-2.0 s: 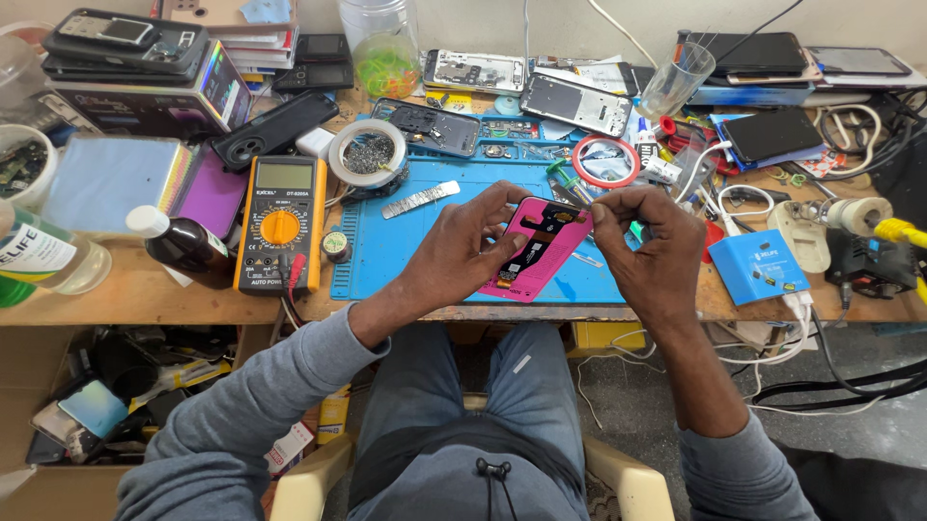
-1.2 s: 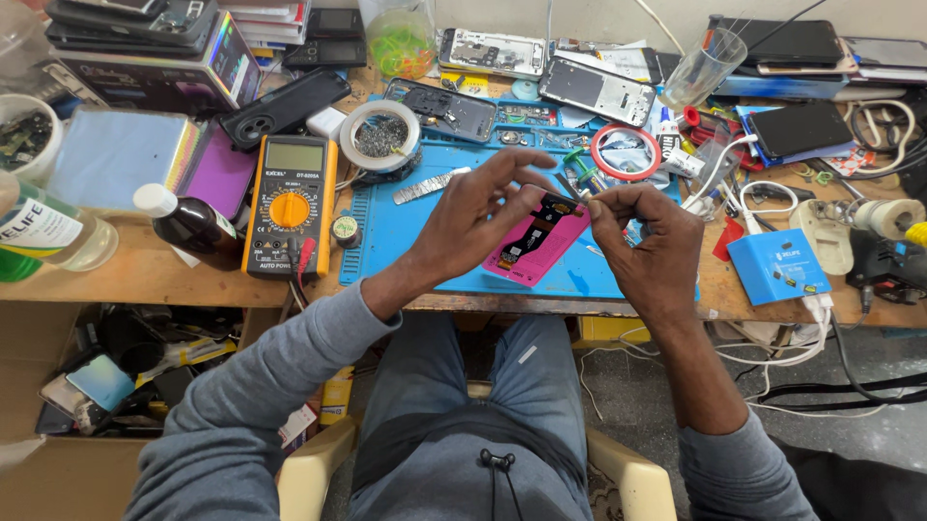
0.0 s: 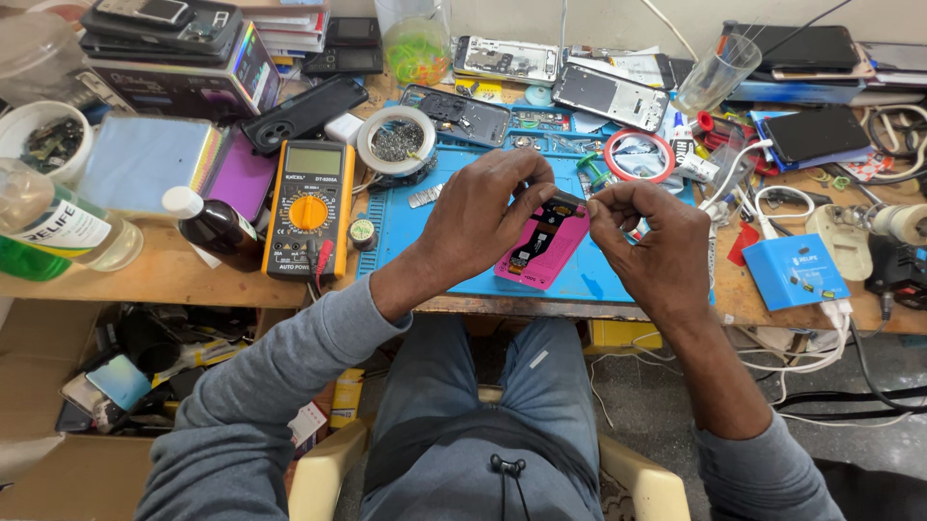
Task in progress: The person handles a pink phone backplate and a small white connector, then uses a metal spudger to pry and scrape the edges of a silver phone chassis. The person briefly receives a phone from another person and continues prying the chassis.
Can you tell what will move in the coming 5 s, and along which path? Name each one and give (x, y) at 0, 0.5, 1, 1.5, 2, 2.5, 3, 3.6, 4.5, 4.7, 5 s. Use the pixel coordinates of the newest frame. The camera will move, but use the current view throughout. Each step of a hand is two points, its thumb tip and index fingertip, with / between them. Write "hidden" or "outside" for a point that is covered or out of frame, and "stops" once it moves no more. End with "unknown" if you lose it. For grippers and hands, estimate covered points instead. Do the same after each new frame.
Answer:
left hand: (550, 189)/(538, 184) (546, 187)/(544, 184) (543, 183)/(545, 178) (542, 188)/(541, 187) (539, 192)/(537, 191) (539, 192)/(538, 186) (541, 188)/(539, 184) (544, 199)/(539, 183) (544, 201)/(557, 182) (541, 194)/(558, 181) (538, 201)/(560, 196)

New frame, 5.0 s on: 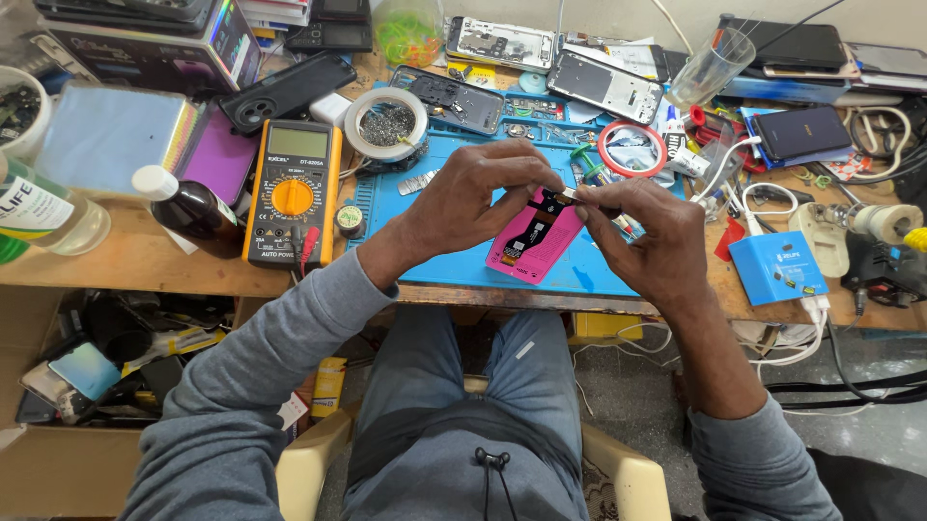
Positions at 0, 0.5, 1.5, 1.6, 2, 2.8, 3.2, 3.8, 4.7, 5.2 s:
pink phone display panel with flex cable: (536, 236) (538, 236) (535, 237) (534, 238) (533, 240) (534, 244) (533, 245) (531, 242) (563, 213) (541, 193)
left hand: (536, 192)/(559, 187) (557, 185)/(545, 180) (537, 192)/(543, 178) (539, 193)/(544, 178) (533, 192)/(536, 175) (537, 215)/(532, 207) (538, 217)/(532, 210) (547, 209)/(541, 193) (501, 188)/(508, 187) (494, 226)/(484, 217)
right hand: (583, 211)/(586, 190) (582, 196)/(584, 192) (575, 209)/(577, 181) (569, 203)/(572, 178) (567, 206)/(558, 182) (530, 200)/(548, 212) (574, 221)/(560, 207) (557, 210)/(559, 200) (573, 232)/(581, 206) (528, 234)/(535, 232)

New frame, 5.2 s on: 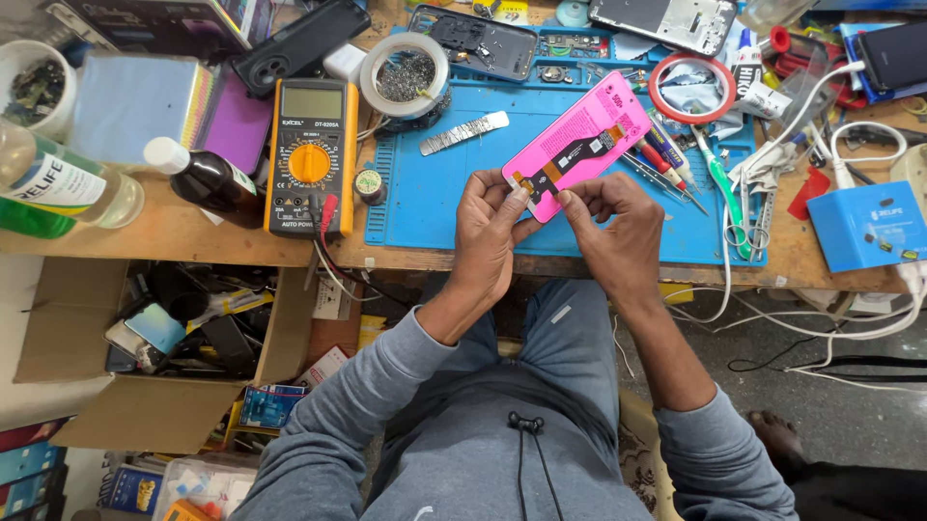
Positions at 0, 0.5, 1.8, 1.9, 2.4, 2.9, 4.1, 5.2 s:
pink phone display panel with flex cable: (577, 146) (573, 131) (574, 145) (573, 142) (588, 159) (609, 180) (392, 71) (395, 72)
left hand: (522, 187)/(512, 176) (542, 208)/(525, 166) (548, 213)/(546, 180) (546, 211)/(545, 180) (567, 217)/(561, 200) (516, 181)/(516, 183) (425, 270)/(416, 253) (423, 275)/(414, 253)
right hand: (561, 195)/(569, 192) (586, 195)/(606, 161) (567, 250)/(566, 255) (566, 259)/(562, 267) (581, 233)/(607, 187) (641, 194)/(635, 181) (417, 75)/(440, 34) (599, 166)/(604, 115)

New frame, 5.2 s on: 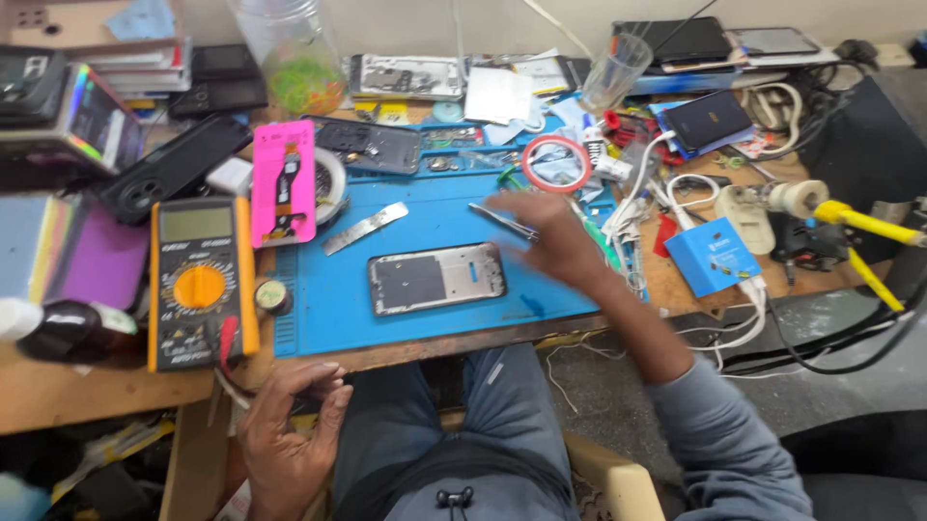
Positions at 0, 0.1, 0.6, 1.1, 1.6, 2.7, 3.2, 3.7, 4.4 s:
silver phone chassis: (436, 278) (436, 278) (436, 278) (436, 278) (436, 278) (465, 291) (468, 299) stops
red tape roll: (556, 164) (553, 165) (550, 251) (433, 387) (336, 333) (321, 287) stops
metal tweezers-like spudger: (514, 227) (514, 227) (514, 227) (514, 227) (514, 227) (518, 212) (561, 202) (507, 228) (477, 241)
left hand: (344, 386)/(330, 366) (341, 391)/(328, 372) (382, 408)/(368, 368) (384, 373)/(407, 370) (287, 327)/(295, 296) (446, 336)/(426, 264) (457, 352)/(446, 267) stops
right hand: (497, 244)/(491, 201) (541, 203)/(542, 179) (616, 242)/(614, 243) (483, 393)/(457, 405) (552, 285)/(549, 267) (544, 246)/(536, 229) (579, 232)/(596, 217) (507, 262)/(513, 252) (494, 270)/(498, 258)

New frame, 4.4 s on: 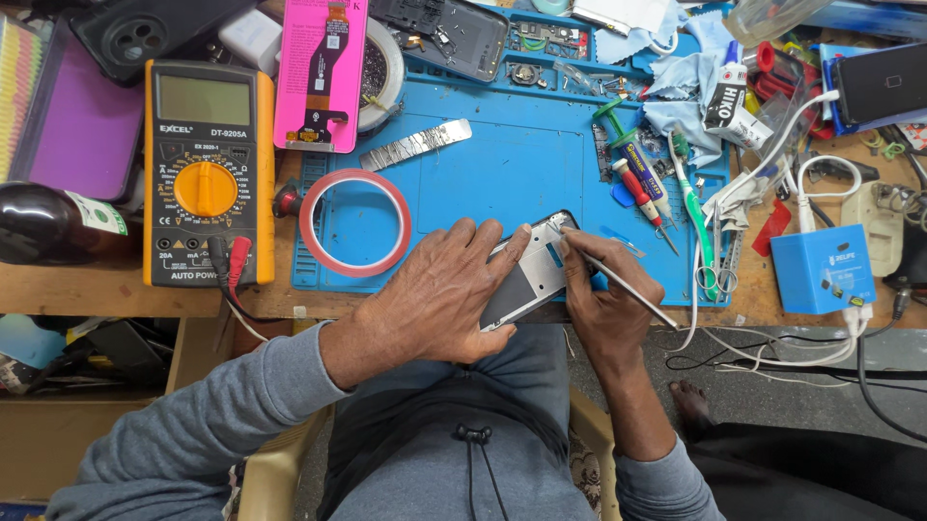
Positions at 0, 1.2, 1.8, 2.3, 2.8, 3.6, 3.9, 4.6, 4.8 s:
silver phone chassis: (521, 272) (520, 273) (520, 274) (520, 275) (514, 279) stops
metal tweezers-like spudger: (623, 284) (619, 293) (609, 300) (622, 279) (634, 262) (539, 295) (553, 295) (545, 302) (556, 299)
left hand: (505, 332)/(517, 224) (503, 332)/(517, 227) (507, 332)/(518, 228) (501, 333)/(517, 229) (492, 352)/(458, 256) (481, 351)/(423, 241) (481, 352)/(402, 244) (488, 350)/(403, 238) (488, 354)/(407, 236)
right hand: (564, 243)/(573, 231) (563, 245)/(571, 236) (561, 247)/(572, 239) (568, 238)/(574, 231) (554, 238)/(564, 234) (488, 273)/(493, 262) (475, 281)/(480, 271) (466, 286)/(472, 277) (472, 283)/(476, 274)

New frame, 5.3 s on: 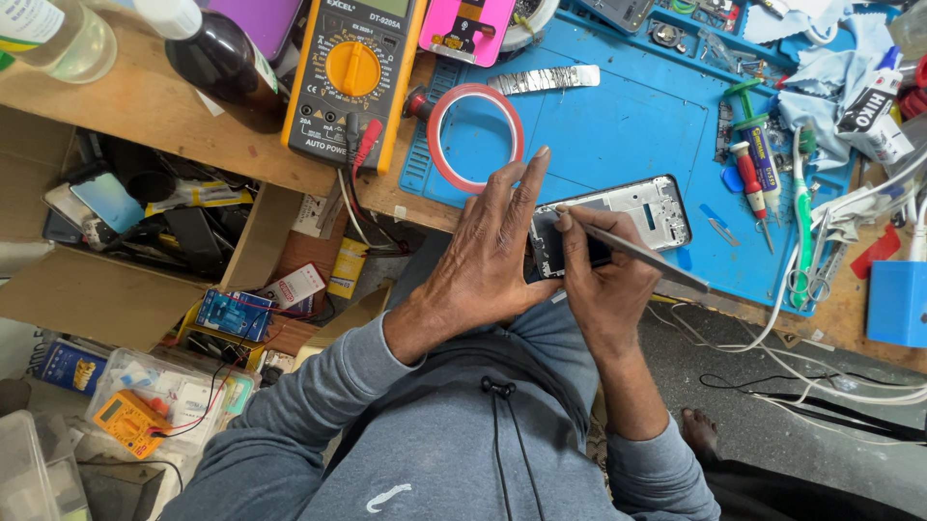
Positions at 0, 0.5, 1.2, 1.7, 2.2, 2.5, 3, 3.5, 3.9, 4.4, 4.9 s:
metal tweezers-like spudger: (639, 253) (617, 228) (628, 222) (730, 232) (842, 242) (792, 206) (792, 188) stops
green and white toothbrush: (802, 213) (802, 213) (802, 213) (802, 213) (802, 213) (802, 213) (793, 188) (642, 231) (602, 232) (713, 223) (736, 233)
left hand: (562, 290)/(537, 147) (563, 282)/(539, 144) (560, 292)/(542, 147) (556, 288)/(557, 160) (553, 288)/(553, 167) (550, 262)/(552, 158) (541, 260)/(545, 157) (547, 272)/(529, 133) (549, 262)/(535, 129) (549, 254)/(545, 133) (550, 257)/(548, 137)
right hand: (574, 215)/(580, 211) (560, 208)/(571, 204) (581, 196)/(586, 189) (638, 205)/(645, 195) (724, 206)/(737, 195) (757, 252)/(781, 231) (786, 210)/(800, 174) (653, 249)/(625, 208) (636, 233)/(604, 186) (706, 246)/(691, 197) (731, 247)/(721, 207)

